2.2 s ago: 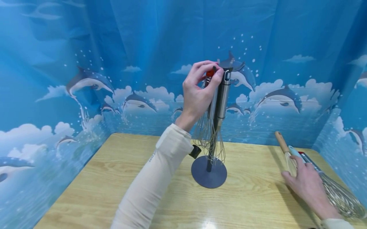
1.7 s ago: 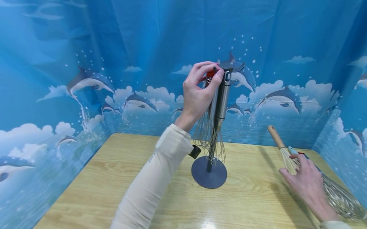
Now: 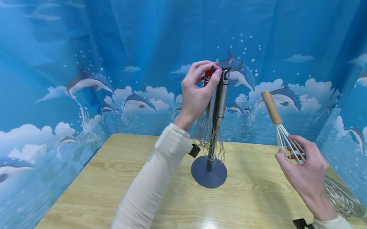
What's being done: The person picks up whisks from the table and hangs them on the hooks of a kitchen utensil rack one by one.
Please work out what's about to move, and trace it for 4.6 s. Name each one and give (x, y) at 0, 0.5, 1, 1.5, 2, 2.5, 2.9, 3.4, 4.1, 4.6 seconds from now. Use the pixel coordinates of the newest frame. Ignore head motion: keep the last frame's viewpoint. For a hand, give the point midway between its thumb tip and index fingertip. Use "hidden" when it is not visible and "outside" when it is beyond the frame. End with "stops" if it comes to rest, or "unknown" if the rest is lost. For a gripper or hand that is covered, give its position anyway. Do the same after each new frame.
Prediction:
wooden-handled white whisk: (279, 125) (278, 118) (271, 112) (264, 108) (253, 108) (244, 109) (243, 109) (238, 113) stops
left hand: (220, 71) (220, 71) (219, 70) (220, 70) (219, 70) (219, 70) (219, 70) (217, 70) (213, 66) (222, 73)
right hand: (288, 142) (287, 137) (281, 132) (273, 128) (260, 128) (244, 129) (247, 132) (259, 145) (277, 148) (290, 153)

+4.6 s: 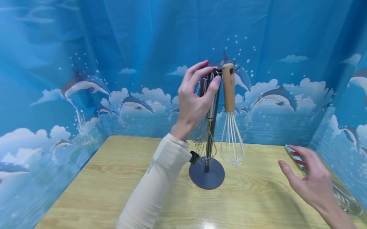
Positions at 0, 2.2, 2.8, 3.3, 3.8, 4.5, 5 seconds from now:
mint-handled whisk: (290, 151) (300, 173) (288, 156) (288, 132) (285, 123) (277, 118) (265, 119)
right hand: (286, 153) (301, 190) (293, 166) (294, 147) (292, 144) (283, 139) (273, 139)

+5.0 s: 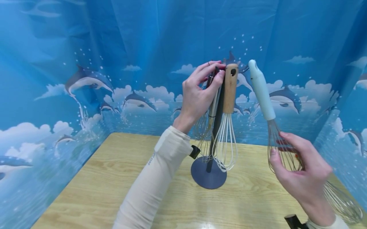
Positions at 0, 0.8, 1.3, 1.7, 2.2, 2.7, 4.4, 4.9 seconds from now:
wooden-handled white whisk: (228, 115) (228, 115) (228, 115) (222, 115) (213, 114) (213, 114) (204, 109) (202, 107)
mint-handled whisk: (271, 120) (259, 122) (245, 122) (235, 119) (225, 121) (225, 120) (222, 121) (219, 120)
left hand: (223, 70) (224, 70) (224, 70) (222, 68) (218, 66) (207, 64) (225, 80) (221, 78)
right hand: (279, 140) (265, 141) (246, 142) (244, 144) (252, 149) (279, 154) unknown

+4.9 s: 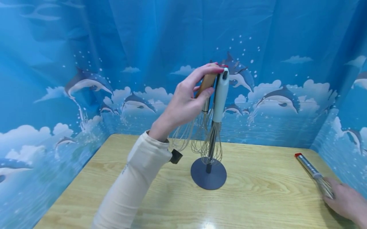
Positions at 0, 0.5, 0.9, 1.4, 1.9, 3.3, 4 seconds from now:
steel whisk with red cap: hidden (313, 174) (305, 160) (301, 138) (296, 125) (250, 119) hidden
left hand: (218, 79) (217, 79) (218, 78) (226, 78) stops

